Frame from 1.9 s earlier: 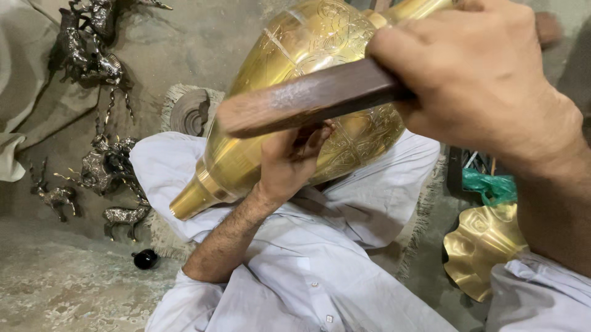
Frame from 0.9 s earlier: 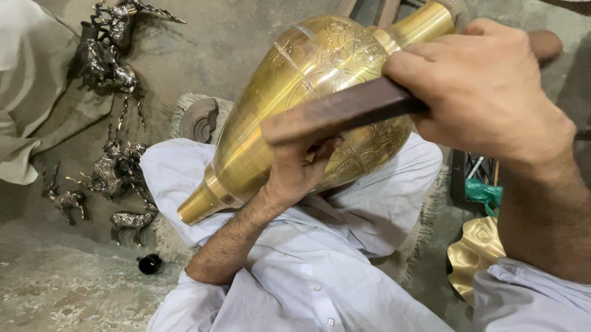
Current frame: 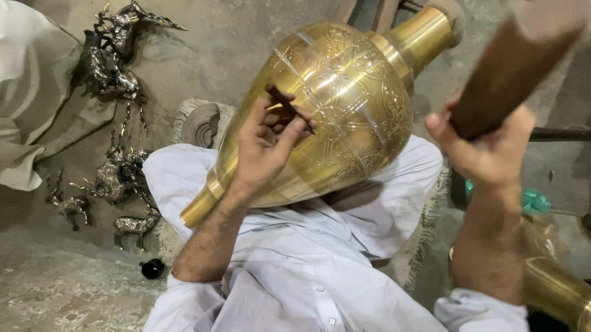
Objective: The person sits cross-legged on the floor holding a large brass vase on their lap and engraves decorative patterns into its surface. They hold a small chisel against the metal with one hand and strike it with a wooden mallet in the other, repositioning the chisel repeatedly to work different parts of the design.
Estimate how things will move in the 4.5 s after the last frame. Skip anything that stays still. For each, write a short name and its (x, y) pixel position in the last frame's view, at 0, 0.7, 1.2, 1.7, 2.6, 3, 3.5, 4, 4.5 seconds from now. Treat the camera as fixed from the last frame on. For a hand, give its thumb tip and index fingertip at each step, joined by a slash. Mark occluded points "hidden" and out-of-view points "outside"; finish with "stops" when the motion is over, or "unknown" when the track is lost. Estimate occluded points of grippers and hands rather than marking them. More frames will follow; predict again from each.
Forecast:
wooden mallet stick: (508, 69) (457, 169) (455, 171) (448, 173) (460, 153) (466, 145) (448, 137) (400, 125) (383, 103)
small dark metal chisel: (290, 109) (407, 268) (178, 128) (180, 140) (343, 149) (343, 146) (344, 145) (326, 137) (312, 131)
left hand: (301, 124)/(298, 102) (358, 330)/(389, 331) (193, 148)/(183, 121) (194, 149)/(185, 132) (326, 160)/(350, 142) (325, 158)/(349, 137) (325, 154)/(351, 133) (313, 149)/(331, 123) (310, 152)/(313, 120)
right hand: (433, 124)/(449, 110) (407, 184)/(420, 180) (414, 176)/(428, 173) (398, 184)/(411, 183) (408, 176)/(431, 169) (418, 170)/(440, 164) (410, 163)/(436, 151) (419, 150)/(432, 131) (391, 131)/(405, 102)

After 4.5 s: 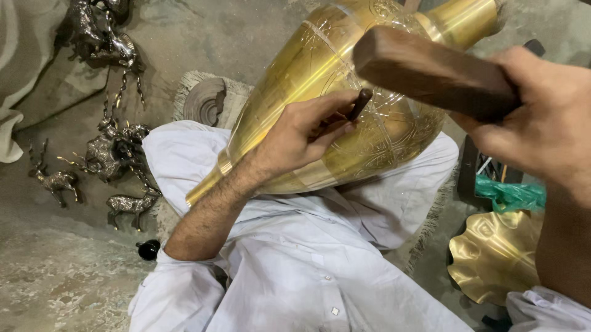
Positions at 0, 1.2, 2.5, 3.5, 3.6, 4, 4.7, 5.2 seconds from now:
wooden mallet stick: (448, 78) (407, 42) (497, 88) (446, 139) (515, 133) (486, 184) (468, 223) (402, 176)
small dark metal chisel: (358, 106) (342, 102) (368, 124) (365, 134) (379, 133) (383, 148) (382, 169) (379, 150)
left hand: (352, 130)/(362, 93) (336, 130)/(336, 95) (355, 142)/(371, 114) (357, 146)/(381, 125) (359, 149)/(389, 127) (362, 154)/(397, 141) (361, 165)/(386, 167) (357, 156)/(382, 151)
right hand: (451, 112)/(478, 79) (413, 83)/(444, 40) (442, 122)/(473, 107) (444, 144)/(460, 120) (443, 139)/(467, 125) (438, 161)/(459, 159) (425, 185)/(452, 189) (380, 188)/(399, 189)

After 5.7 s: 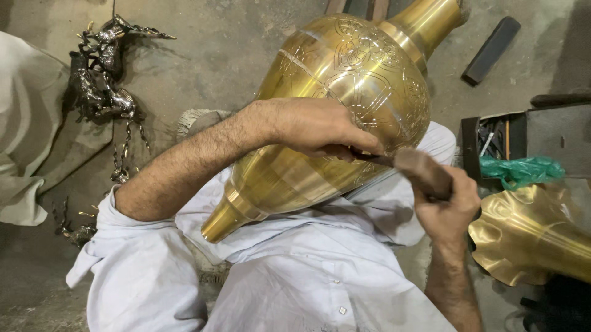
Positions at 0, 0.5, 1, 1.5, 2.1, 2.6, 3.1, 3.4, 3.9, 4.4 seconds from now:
wooden mallet stick: (427, 173) (452, 133) (418, 82) (403, 80) (367, 78) (371, 80) (409, 83) (416, 136) (422, 143) (451, 117)
small dark metal chisel: (374, 160) (359, 139) (322, 128) (295, 142) (301, 145) (302, 138) (332, 125) (345, 142) (358, 130) (364, 124)
left hand: (348, 163)/(380, 153) (337, 154)/(367, 129) (319, 149)/(317, 120) (307, 149)/(293, 138) (307, 149)/(295, 142) (311, 148)/(305, 123) (324, 145)/(333, 118) (335, 155)/(363, 129) (344, 149)/(374, 120) (351, 145)/(371, 119)
right hand: (415, 182)/(435, 175) (432, 145)/(458, 130) (415, 109)/(435, 77) (406, 85)/(398, 68) (336, 87)/(342, 63) (387, 96)/(369, 66) (407, 118)/(429, 91) (431, 142)/(440, 124) (416, 164)/(434, 149) (447, 136)/(473, 117)

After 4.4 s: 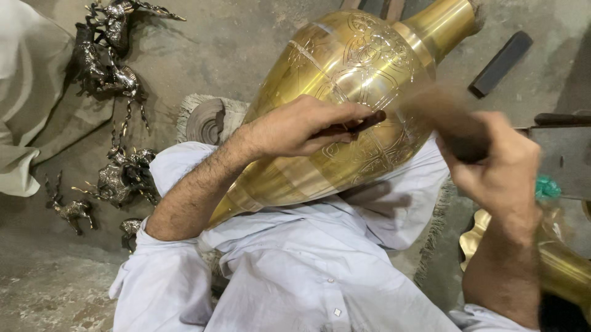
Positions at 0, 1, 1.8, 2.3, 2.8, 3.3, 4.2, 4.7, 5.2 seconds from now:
wooden mallet stick: (452, 124) (432, 122) (489, 107) (429, 121) (424, 88) (498, 58) (455, 48) (410, 76) (409, 77)
small dark metal chisel: (367, 124) (361, 129) (366, 131) (346, 131) (318, 116) (354, 105) (345, 104) (346, 105) (348, 113)
left hand: (351, 143)/(374, 119) (349, 141)/(372, 121) (347, 145)/(379, 121) (340, 144)/(359, 117) (326, 135)/(324, 105) (344, 127)/(351, 93) (339, 127)/(343, 94) (342, 131)/(342, 97) (344, 136)/(345, 109)
right hand: (447, 143)/(475, 127) (449, 142)/(464, 121) (437, 142)/(455, 132) (445, 137)/(455, 119) (449, 103)/(466, 88) (446, 105)/(474, 85) (447, 92)/(469, 65) (443, 98)/(445, 63) (429, 97)/(450, 72)

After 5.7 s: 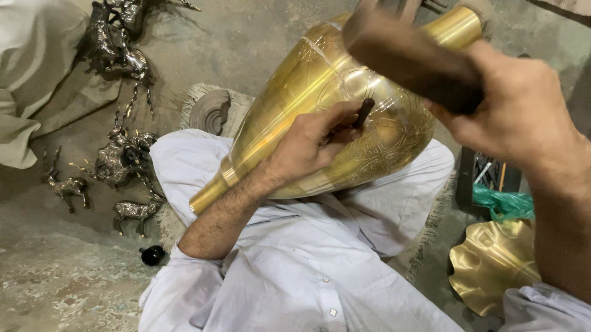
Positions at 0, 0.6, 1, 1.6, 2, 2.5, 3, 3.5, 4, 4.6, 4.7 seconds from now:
wooden mallet stick: (425, 65) (476, 105) (451, 138) (448, 184) (491, 208) (430, 177) (451, 147) (448, 96) (398, 105) (463, 120) (458, 118)
small dark metal chisel: (363, 113) (375, 123) (382, 141) (396, 157) (393, 163) (384, 158) (370, 137) (339, 132) (319, 139) (328, 141) (324, 142)
left hand: (351, 140)/(357, 109) (363, 141)/(382, 117) (368, 151)/(398, 133) (374, 159)/(402, 154) (371, 164)/(397, 161) (366, 159)/(395, 154) (353, 152)/(377, 129) (333, 149)/(337, 120) (329, 152)/(320, 137) stops
right hand: (430, 104)/(459, 69) (439, 121)/(460, 94) (453, 144)/(470, 129) (432, 177)/(454, 176) (435, 178)/(462, 179) (432, 184)/(443, 179) (450, 161)/(472, 152) (445, 121)/(461, 93) (438, 127)/(441, 93) (454, 125)/(465, 109) (456, 116)/(459, 98)

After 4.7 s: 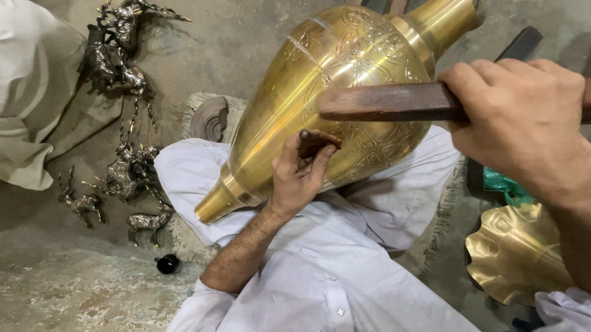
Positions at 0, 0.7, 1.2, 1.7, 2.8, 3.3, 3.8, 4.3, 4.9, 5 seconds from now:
wooden mallet stick: (452, 101) (408, 107) (431, 112) (445, 120) (455, 205) (402, 200) (429, 173) (437, 191) (450, 152) (478, 136)
small dark metal chisel: (319, 139) (317, 145) hidden hidden (382, 171) (370, 185) (393, 169) (393, 173) (376, 144) (366, 141)
left hand: (329, 148)/(316, 130) (325, 152)/(314, 141) (328, 151)/(323, 136) (333, 147)/(334, 131) (361, 164)/(386, 165) (356, 172)/(369, 178) (367, 169)/(401, 165) (371, 171)/(403, 168) (351, 156)/(385, 133) (344, 155)/(368, 129)
right hand: (451, 100)/(452, 81) (424, 108)/(420, 88) (443, 100)/(441, 98) (451, 127)/(450, 95) (416, 179)/(432, 179) (390, 185)/(406, 186) (398, 185)/(417, 176) (420, 185)/(443, 180) (453, 169)/(473, 144) (455, 144)/(489, 125)

